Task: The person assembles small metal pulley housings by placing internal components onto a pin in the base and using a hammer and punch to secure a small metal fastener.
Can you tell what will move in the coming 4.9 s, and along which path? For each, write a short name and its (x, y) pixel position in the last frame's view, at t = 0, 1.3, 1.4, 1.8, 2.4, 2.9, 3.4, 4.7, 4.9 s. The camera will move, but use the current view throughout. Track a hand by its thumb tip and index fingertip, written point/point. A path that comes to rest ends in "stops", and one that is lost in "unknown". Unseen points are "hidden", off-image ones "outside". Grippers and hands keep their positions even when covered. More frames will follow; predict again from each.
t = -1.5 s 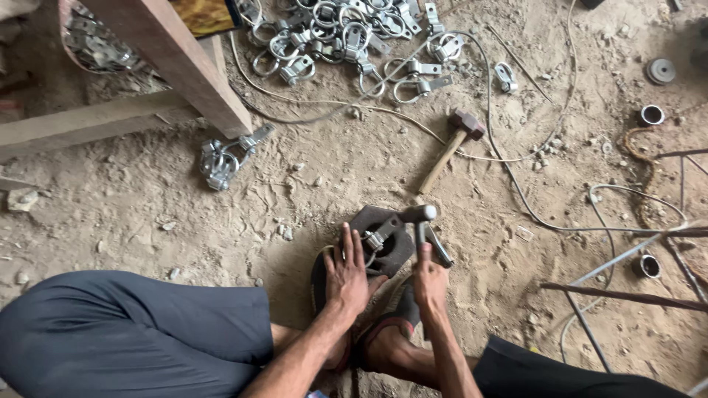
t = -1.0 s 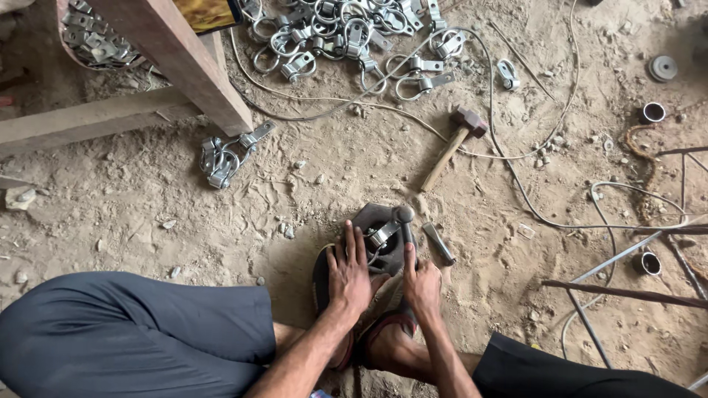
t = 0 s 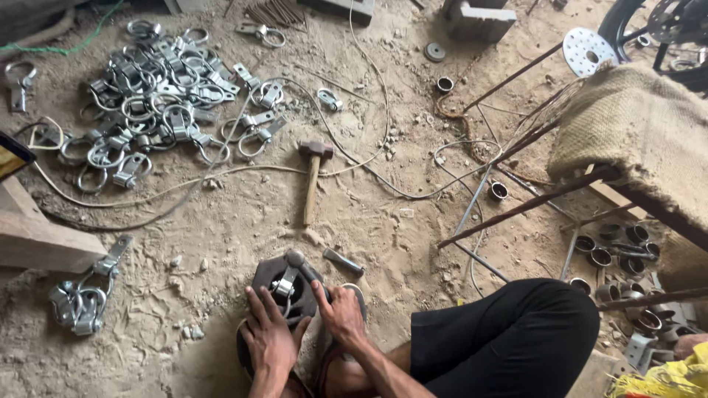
ball-peen hammer with dark handle: (308, 272) (305, 273) (305, 272) (305, 272) (304, 271) (305, 271) (305, 272) (316, 257) (318, 250)
right hand: (313, 283)/(326, 306) (312, 286)/(325, 312) (313, 286)/(325, 311) (313, 286)/(324, 311) (312, 286)/(323, 310) (314, 285)/(325, 311) (313, 285)/(325, 310) (326, 274)/(333, 303) (327, 276)/(333, 301)

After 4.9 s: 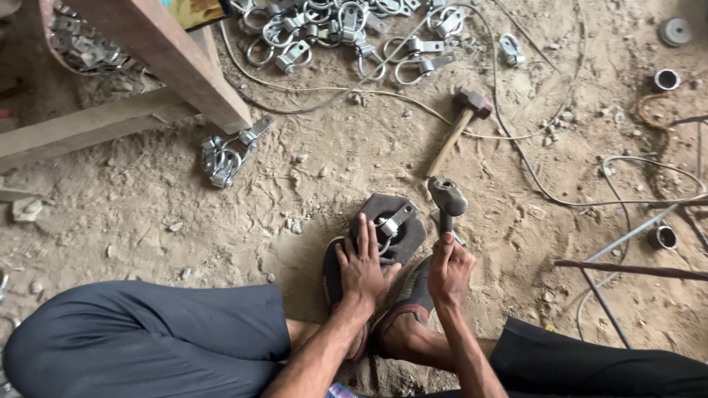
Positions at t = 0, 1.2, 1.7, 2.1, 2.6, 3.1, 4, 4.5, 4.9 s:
ball-peen hammer with dark handle: (447, 211) (427, 216) (431, 212) (425, 215) (424, 212) (431, 221) (446, 204) (421, 208) (451, 218)
left hand: (401, 264)/(367, 221) (390, 261)/(370, 237) (396, 268)/(378, 222) (404, 265)/(362, 223) (410, 265)/(366, 221) (410, 269)/(375, 215) (397, 261)/(355, 208) stops
right hand: (447, 240)/(437, 266) (436, 237)/(431, 253) (439, 234)/(430, 262) (432, 237)/(425, 267) (432, 236)/(424, 263) (435, 239)/(432, 264) (447, 235)/(436, 259) (427, 229)/(424, 262) (449, 247)/(437, 264)

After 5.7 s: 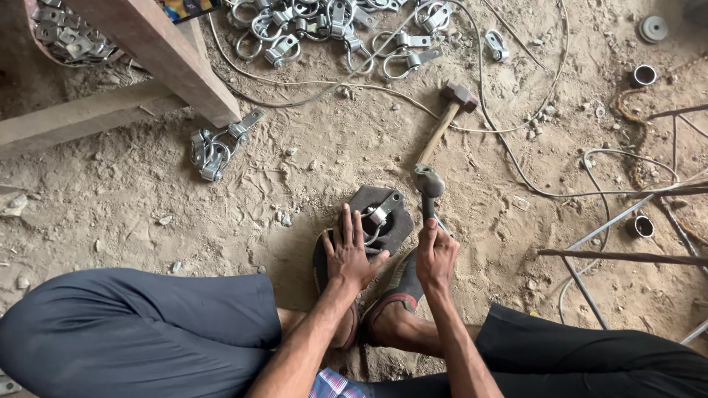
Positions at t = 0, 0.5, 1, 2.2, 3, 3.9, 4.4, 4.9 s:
ball-peen hammer with dark handle: (428, 198) (419, 201) (423, 207) (410, 215) (408, 220) (411, 219) (425, 211) (417, 211)
left hand: (388, 254)/(353, 210) (387, 251)/(351, 209) (393, 232)/(369, 198) (394, 264)/(348, 210) stops
right hand: (433, 223)/(425, 250) (425, 222)/(413, 251) (430, 230)/(417, 257) (417, 237)/(411, 265) (412, 238)/(410, 258) (416, 237)/(410, 264) (428, 240)/(418, 262) (422, 235)/(414, 261)

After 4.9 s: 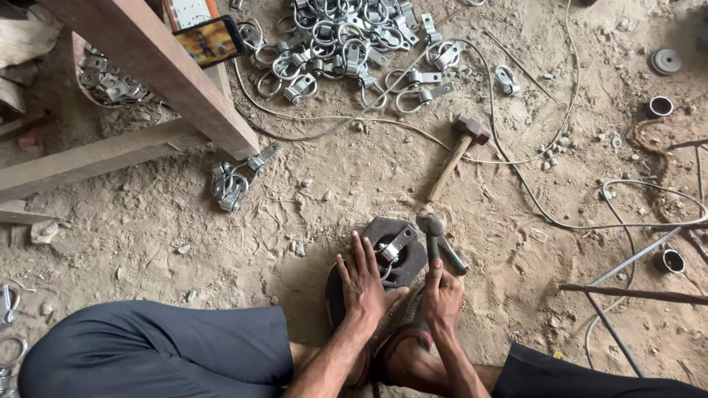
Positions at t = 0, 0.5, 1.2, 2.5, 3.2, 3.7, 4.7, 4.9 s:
ball-peen hammer with dark handle: (433, 239) (458, 232) (429, 233) (419, 248) stops
right hand: (439, 263)/(431, 289) (458, 259)/(439, 282) (438, 261)/(430, 288) (426, 264)/(425, 291) stops

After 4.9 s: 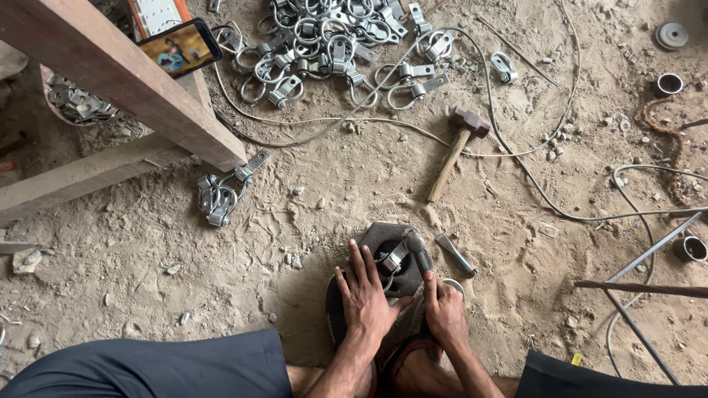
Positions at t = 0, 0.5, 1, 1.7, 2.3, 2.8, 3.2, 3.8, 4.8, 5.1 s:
ball-peen hammer with dark handle: (420, 255) (421, 256) (428, 246) (441, 240) (445, 245) (441, 285) (436, 290) (428, 260) (421, 246) (432, 243)
left hand: (412, 299)/(359, 247) (412, 299)/(360, 247) (415, 299)/(361, 246) (418, 297)/(364, 246) (415, 298)/(362, 247) (406, 291)/(371, 247) (377, 269)/(368, 254) (389, 284)/(361, 252) (395, 281)/(363, 254) (394, 280)/(363, 253)
right hand: (430, 274)/(429, 302) (430, 275)/(427, 299) (438, 272)/(432, 292) (444, 271)/(435, 291) (448, 279)/(439, 293) (448, 299)/(441, 326) (441, 305)/(436, 331) (436, 288)/(427, 313) (428, 270)/(424, 295) (432, 272)/(428, 284)

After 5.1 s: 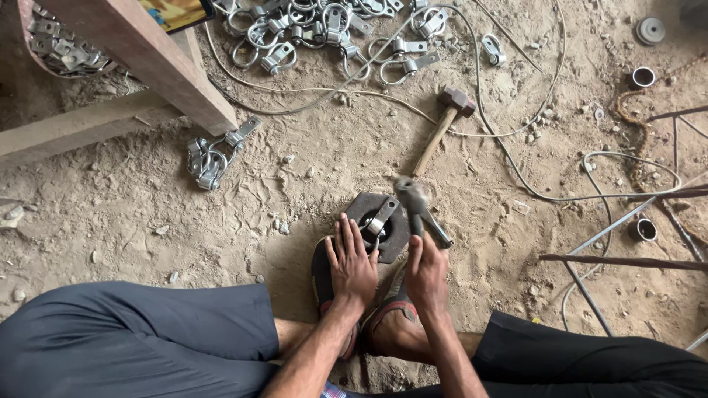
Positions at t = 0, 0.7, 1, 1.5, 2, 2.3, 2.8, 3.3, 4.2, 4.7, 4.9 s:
ball-peen hammer with dark handle: (415, 211) (427, 217) (404, 217) (412, 219) (411, 219) (410, 220) (411, 220) (389, 222) stops
left hand: (376, 247)/(348, 220) (379, 253)/(349, 223) (378, 252)/(349, 223) (398, 266)/(361, 220) (394, 264)/(360, 218) (393, 262)/(358, 217) (393, 265)/(358, 224) (380, 265)/(342, 223) stops
right hand: (414, 238)/(409, 251) (423, 245)/(415, 256) (404, 237)/(412, 248) (415, 238)/(421, 246) (413, 240)/(421, 243) (410, 239)/(420, 240) (414, 237)/(411, 250) (391, 240)/(397, 262) stops

